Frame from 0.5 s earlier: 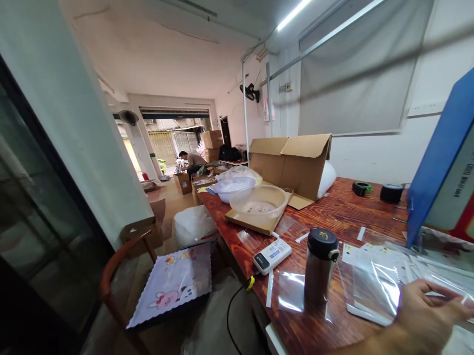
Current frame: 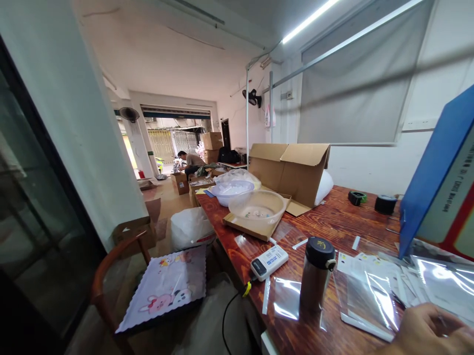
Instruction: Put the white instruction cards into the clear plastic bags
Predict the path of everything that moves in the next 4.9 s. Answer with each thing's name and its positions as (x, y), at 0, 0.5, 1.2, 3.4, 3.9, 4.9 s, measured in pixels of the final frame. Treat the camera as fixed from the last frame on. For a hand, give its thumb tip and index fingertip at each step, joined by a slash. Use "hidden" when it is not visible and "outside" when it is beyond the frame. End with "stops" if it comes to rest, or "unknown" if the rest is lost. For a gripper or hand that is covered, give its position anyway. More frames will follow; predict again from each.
left hand: outside/(473, 325) outside outside outside outside (435, 302)/(423, 298)

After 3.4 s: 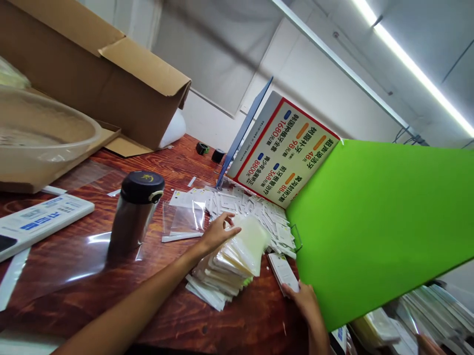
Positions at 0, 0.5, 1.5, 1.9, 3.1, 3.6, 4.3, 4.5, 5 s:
white instruction card: (284, 273) (285, 271) (249, 230) (243, 229) (243, 222) (244, 226) hidden hidden hidden
clear plastic bag: hidden hidden (231, 223) (228, 219) (242, 219) (245, 220) hidden hidden hidden
left hand: (240, 227)/(236, 216) (233, 220)/(234, 214) (223, 207)/(219, 208) (225, 207)/(218, 209) unknown
right hand: (287, 279)/(291, 288) (288, 282)/(298, 284) (262, 227)/(261, 226) (256, 231)/(256, 226) (251, 237)/(253, 228) (246, 240)/(251, 227) (295, 265)/(294, 267) (288, 280)/(294, 287) (297, 282)/(299, 284)

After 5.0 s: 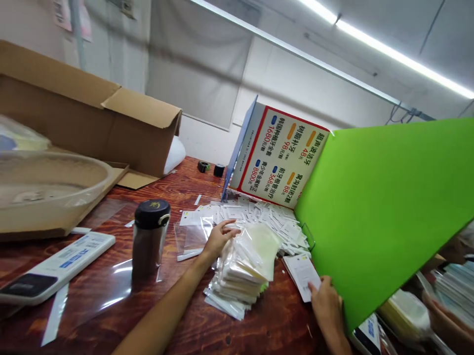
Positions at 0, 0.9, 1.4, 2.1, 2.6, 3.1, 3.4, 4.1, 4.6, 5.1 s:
white instruction card: (304, 275) (245, 236) (251, 225) (248, 240) (246, 238) (246, 232) (246, 235) (250, 228) (263, 216) hidden
clear plastic bag: hidden (237, 233) (243, 221) (242, 235) (240, 235) (240, 229) (241, 232) (243, 225) (259, 215) hidden
left hand: (243, 231)/(238, 221) (233, 225)/(231, 223) (239, 228)/(236, 226) (245, 234)/(243, 225) (243, 236)/(243, 232) (237, 232)/(244, 232) (241, 237)/(242, 231) (243, 240)/(243, 241) (239, 237)/(247, 243) (242, 239)/(249, 243)
right hand: (317, 282)/(320, 283) (258, 239)/(262, 236) (258, 238)/(257, 226) (248, 258)/(249, 231) (249, 253)/(251, 234) (251, 247)/(254, 240) (247, 255)/(252, 231) (257, 243)/(256, 236) (272, 225)/(269, 223) (273, 299)/(280, 271)

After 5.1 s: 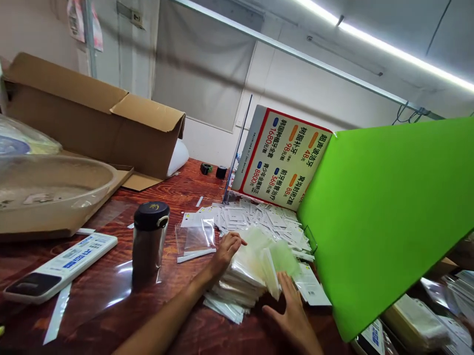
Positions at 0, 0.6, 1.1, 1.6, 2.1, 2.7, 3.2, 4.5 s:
white instruction card: (311, 286) (311, 286) (311, 286) (311, 286) (311, 286) (311, 286) (311, 286) (301, 282)
stack of clear plastic bags: (246, 273) (246, 277) (242, 272) (239, 271) (242, 264) (245, 267) (245, 266) (241, 274)
left hand: (240, 241)/(247, 245) (244, 249)/(250, 252) (225, 234)/(233, 248) (229, 234)/(229, 227) (228, 230)/(226, 223) (232, 233)/(232, 226) (233, 237)/(231, 231) unknown
right hand: (271, 303)/(279, 274) (284, 291)/(267, 256) (270, 288)/(251, 262) (249, 270)/(232, 246) (280, 241)/(279, 245) (269, 245)/(270, 240) (263, 248)/(266, 235) (316, 306)/(309, 300)

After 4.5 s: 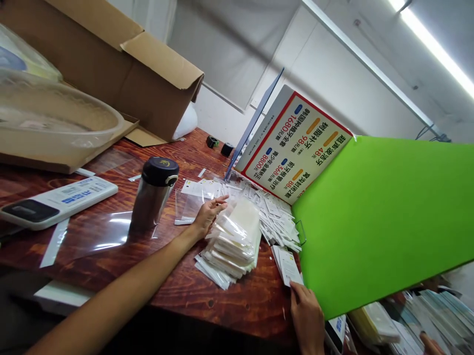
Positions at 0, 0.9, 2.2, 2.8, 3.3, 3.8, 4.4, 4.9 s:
white instruction card: (288, 267) (270, 225) (249, 231) (247, 227) (249, 217) (242, 214) (262, 208) hidden
clear plastic bag: hidden (232, 216) (239, 217) (240, 218) (246, 215) (242, 213) (263, 206) hidden
right hand: (295, 290)/(289, 284) (281, 219)/(274, 221) (265, 229)/(267, 227) (263, 228)/(266, 229) (262, 230)/(263, 227) (251, 233)/(259, 219) (274, 225)/(275, 219) (297, 265)/(297, 270)

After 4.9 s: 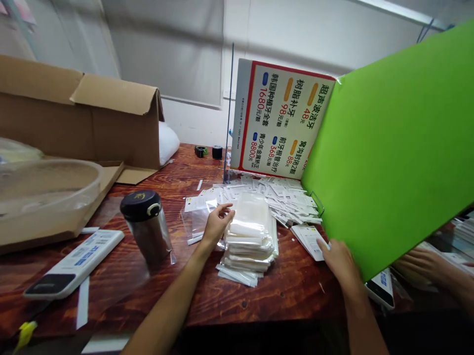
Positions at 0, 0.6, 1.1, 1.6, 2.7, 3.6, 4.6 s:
white instruction card: (311, 241) (311, 243) (305, 241) (306, 241) (252, 205) (259, 211) (248, 203)
left hand: (236, 211)/(233, 206) (231, 209)/(232, 205) (228, 208)/(222, 198) (231, 209)/(227, 202) (218, 203)/(209, 204) (222, 205)/(218, 207) (230, 209)/(226, 202)
right hand: (318, 237)/(321, 241) (318, 247)/(331, 246) (317, 245)/(324, 246) (316, 253)/(316, 250) (268, 209)/(269, 202) (273, 208)/(273, 206) (261, 217)/(259, 206)

